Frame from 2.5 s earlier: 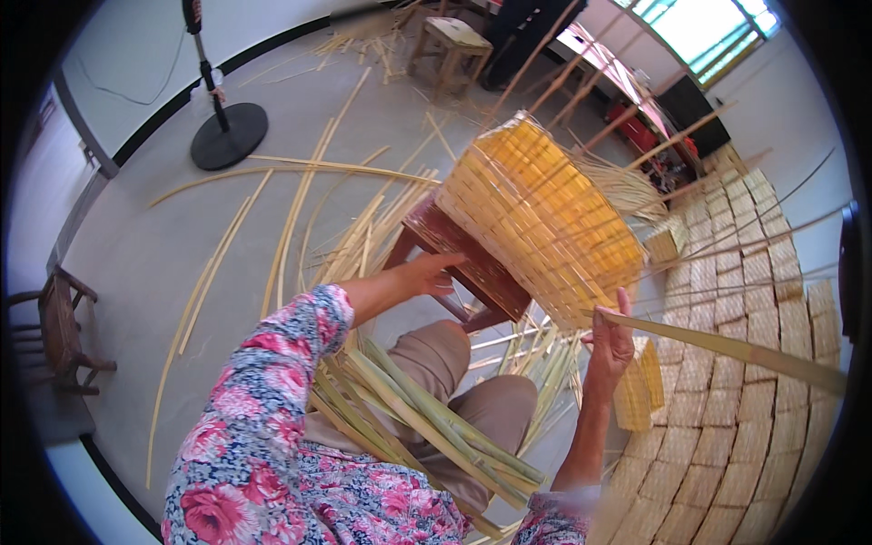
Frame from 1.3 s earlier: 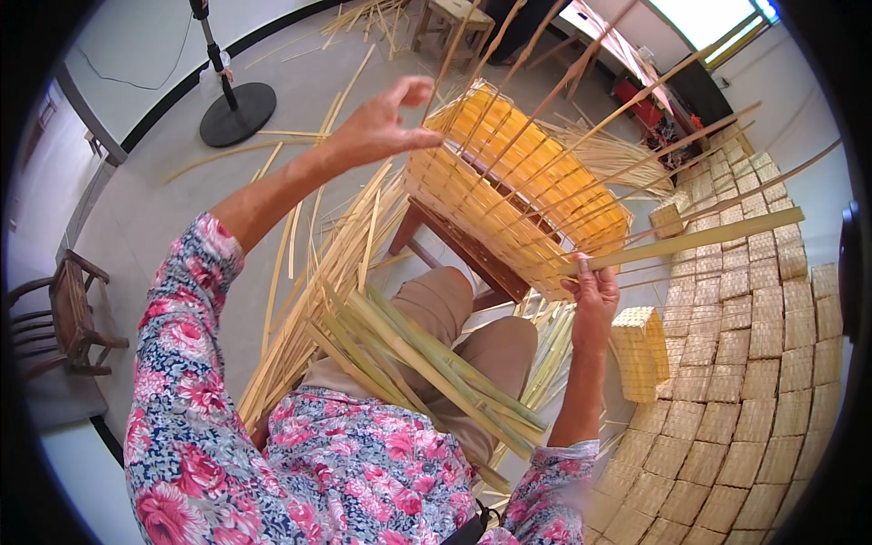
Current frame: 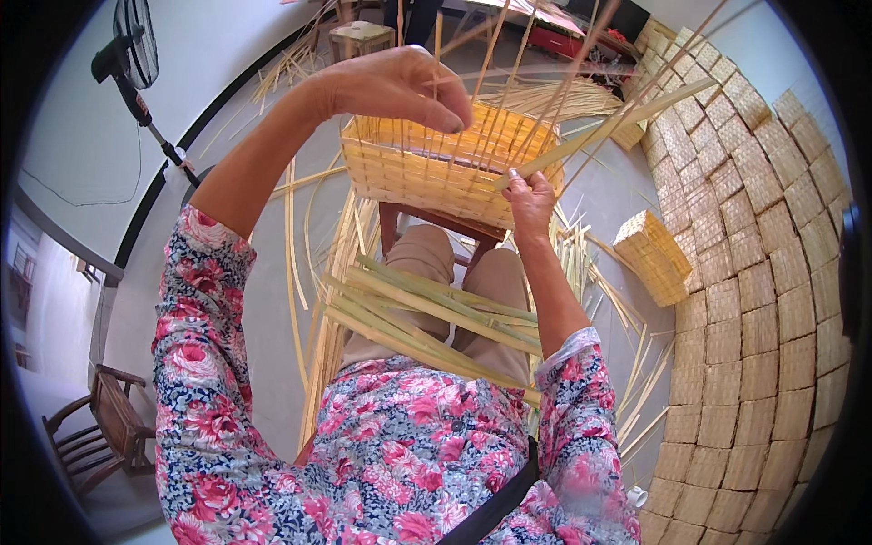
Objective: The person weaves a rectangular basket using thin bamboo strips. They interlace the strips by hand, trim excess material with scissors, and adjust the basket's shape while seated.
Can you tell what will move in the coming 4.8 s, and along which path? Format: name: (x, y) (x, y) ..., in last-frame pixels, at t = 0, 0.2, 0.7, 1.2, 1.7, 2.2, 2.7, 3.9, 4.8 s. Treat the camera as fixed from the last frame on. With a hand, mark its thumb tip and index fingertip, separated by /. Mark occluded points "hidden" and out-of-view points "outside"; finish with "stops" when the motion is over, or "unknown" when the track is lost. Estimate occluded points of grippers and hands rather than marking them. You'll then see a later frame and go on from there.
rectangular woven bamboo basket: (450, 166) (455, 159) (447, 158) (439, 164) (459, 167) (444, 166) (416, 150) (407, 135) (410, 126)
wide olive bamboo strip: (613, 124) (613, 128) (637, 126) (608, 125) (699, 259) (701, 240) (719, 118) (426, 61) (450, 114)
left hand: (450, 133)/(468, 105) (488, 138)/(502, 89) (538, 151)/(551, 106) (549, 159)/(560, 153) (529, 141)/(539, 130) (524, 158)/(552, 148) (522, 184)/(542, 183) (506, 168)/(532, 170) (297, 41)/(286, 24)
right hand: (512, 172)/(510, 176) (509, 171)/(506, 176) (516, 202)/(517, 193) (548, 240)/(547, 238) (594, 251)/(592, 243) (561, 196)/(556, 185) (577, 165)/(568, 163) (579, 162)/(574, 158) (569, 158)/(563, 157)

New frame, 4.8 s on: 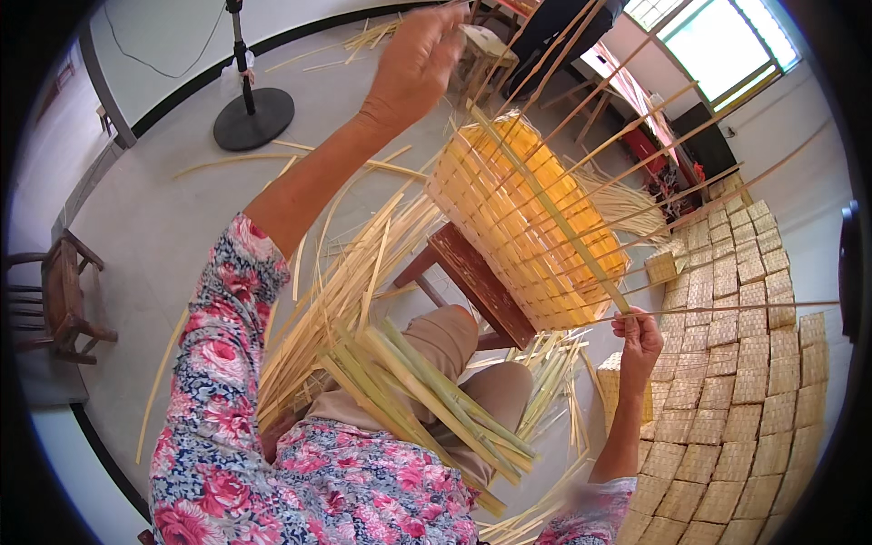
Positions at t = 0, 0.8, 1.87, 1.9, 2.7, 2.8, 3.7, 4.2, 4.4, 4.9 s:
rectangular woven bamboo basket: (529, 225) (527, 225) (544, 235) (543, 231) (552, 236) (553, 235) (548, 237) (551, 243) (549, 244) (554, 253)
wide olive bamboo strip: (548, 204) (529, 222) (554, 235) (552, 232) (553, 238) (556, 237) (551, 242) (552, 243) (549, 250) (553, 252)
left hand: (466, 40)/(466, 11) (444, 123)/(444, 124) (503, 189)/(511, 181) (501, 194)/(511, 184) (544, 155)/(526, 151) (540, 150)/(524, 145) (524, 153)/(502, 153) (581, 192)/(575, 184) (592, 210)/(591, 191) (637, 273)/(636, 249)
right hand: (629, 314)/(624, 308) (609, 323)/(607, 317) (615, 330)/(615, 325) (615, 331)/(617, 325) (571, 296)/(582, 269) (572, 293)/(581, 269) (570, 282)/(572, 267) (566, 277)/(568, 258) stops

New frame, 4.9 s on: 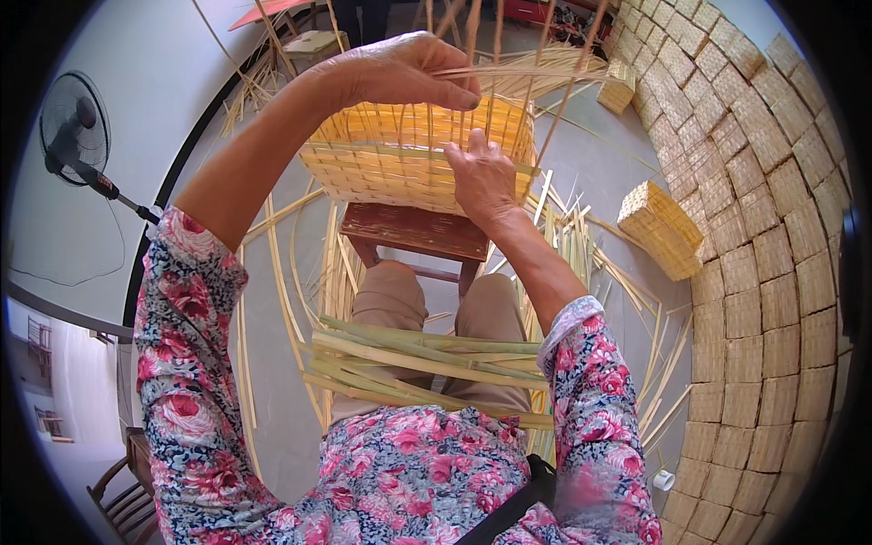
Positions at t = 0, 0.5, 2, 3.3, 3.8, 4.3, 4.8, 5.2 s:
rectangular woven bamboo basket: (420, 153) (422, 150) (412, 187) (357, 156) (457, 213) stops
wide olive bamboo strip: (416, 153) hidden hidden hidden (439, 132) (439, 132) (439, 132) hidden
wide green bamboo strip: hidden hidden (488, 265) (363, 112) (421, 110) (401, 121) (368, 126) (414, 146)
left hand: (478, 101)/(479, 82) (529, 120)/(526, 103) (466, 125)/(483, 108) (494, 111)/(489, 72) (319, 101)/(294, 75) (350, 99)/(349, 95) (355, 114)/(354, 96) (362, 254)/(359, 248)
right hand: (463, 165)/(451, 149) (473, 165)/(460, 144) (589, 341)/(587, 338) (531, 138)/(513, 124) (565, 143)/(564, 138) (557, 147)/(554, 152) (560, 152)/(557, 157) (558, 240)/(556, 240)

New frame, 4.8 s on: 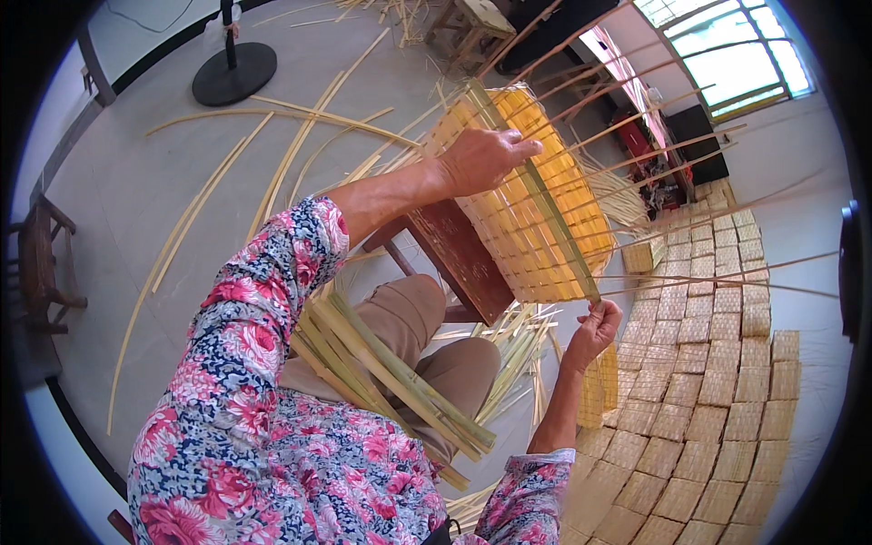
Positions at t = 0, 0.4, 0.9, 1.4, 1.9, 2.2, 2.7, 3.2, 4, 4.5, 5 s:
wide yellow-green bamboo strip: hidden hidden (405, 377) (405, 377) (411, 376) (437, 367) (580, 339) (694, 293) (688, 339) (684, 299) (685, 285)
left hand: (520, 162)/(533, 150) (421, 260)/(419, 252) (361, 302)/(358, 297) (370, 300)/(386, 290) (361, 336)/(366, 328) (376, 302)/(366, 301) (433, 322)/(441, 323) (532, 390)/(540, 379) (544, 79)/(539, 67) (585, 142)/(583, 123) (614, 194)/(608, 179)
right hand: (601, 305)/(597, 306) (553, 359)/(550, 357) (470, 425)/(472, 423) (475, 421)/(477, 420) (453, 433)/(457, 428) (500, 429)/(489, 432) (540, 408)/(528, 401) (505, 393)/(505, 381) (594, 303)/(594, 293) (579, 285)/(577, 281) (571, 276)/(568, 277)

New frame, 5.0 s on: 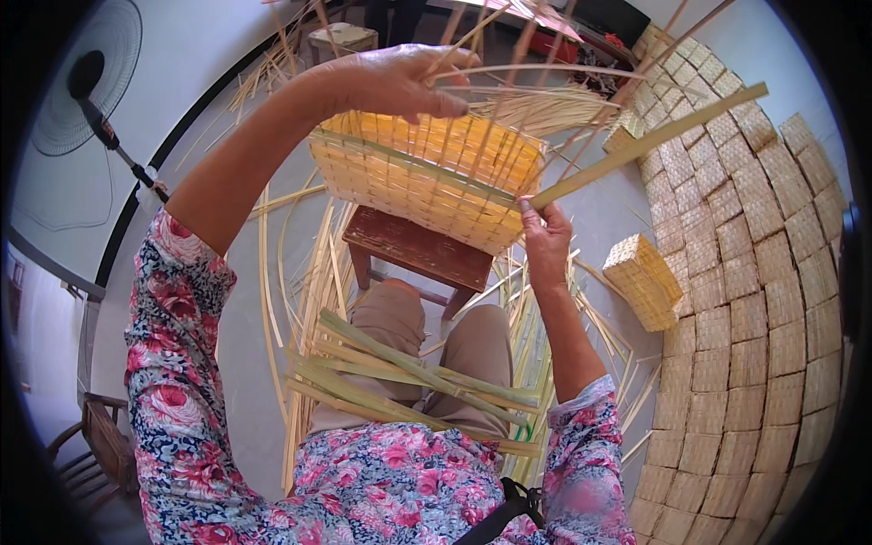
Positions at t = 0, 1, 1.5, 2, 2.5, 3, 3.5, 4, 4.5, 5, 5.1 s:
rectangular woven bamboo basket: (429, 174) (419, 171) (403, 163) (431, 164) (431, 164) (419, 166) (429, 160) (439, 165) (437, 222) hidden hidden
wide green bamboo strip: (420, 166) (420, 166) (420, 166) (420, 166) (420, 166) (420, 166) (439, 163) (438, 165) hidden hidden hidden
wide yellow-green bamboo strip: (651, 139) (668, 163) (434, 36) (433, 107) (420, 93) (417, 125) (442, 148) (441, 151) hidden hidden hidden
left hand: (470, 105)/(469, 92) (550, 181)/(572, 168) (522, 198)/(539, 196) outside (387, 123)/(407, 88) (386, 135)/(411, 102) (406, 146)/(424, 128) (416, 137)/(414, 132) (360, 284)/(364, 270) (341, 331)/(342, 329) (343, 338)/(349, 331)
right hand: (524, 203)/(523, 205) (539, 204)/(537, 194) (563, 171)/(564, 177) (555, 175)/(551, 175) (565, 170)/(560, 168) (556, 183)/(552, 184) (573, 187)/(567, 182) (564, 185)/(557, 182) (550, 345)/(544, 344) (525, 393)/(525, 403) (524, 394)/(524, 404)

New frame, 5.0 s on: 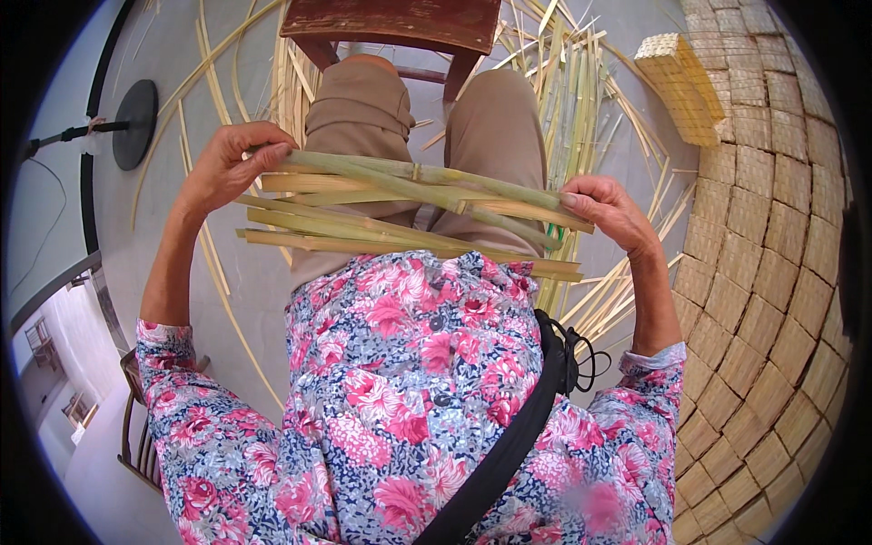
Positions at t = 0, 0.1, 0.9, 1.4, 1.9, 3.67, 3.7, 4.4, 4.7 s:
wide tan bamboo strip: (422, 196) (422, 196) (434, 195) (428, 162) (433, 135) hidden hidden hidden hidden
gray-green bamboo strip with a node: (425, 174) (424, 174) (430, 174) (422, 214) (422, 214) hidden hidden hidden hidden
left hand: (286, 154)/(290, 149) (291, 162)/(297, 148) (298, 173)/(303, 154) (303, 166)/(304, 152) (284, 131)/(280, 134) unknown
right hand: (564, 197)/(563, 209) (564, 197)/(562, 211) (569, 185)/(569, 201) (570, 181)/(566, 187) (581, 167)/(572, 163) outside outside outside outside

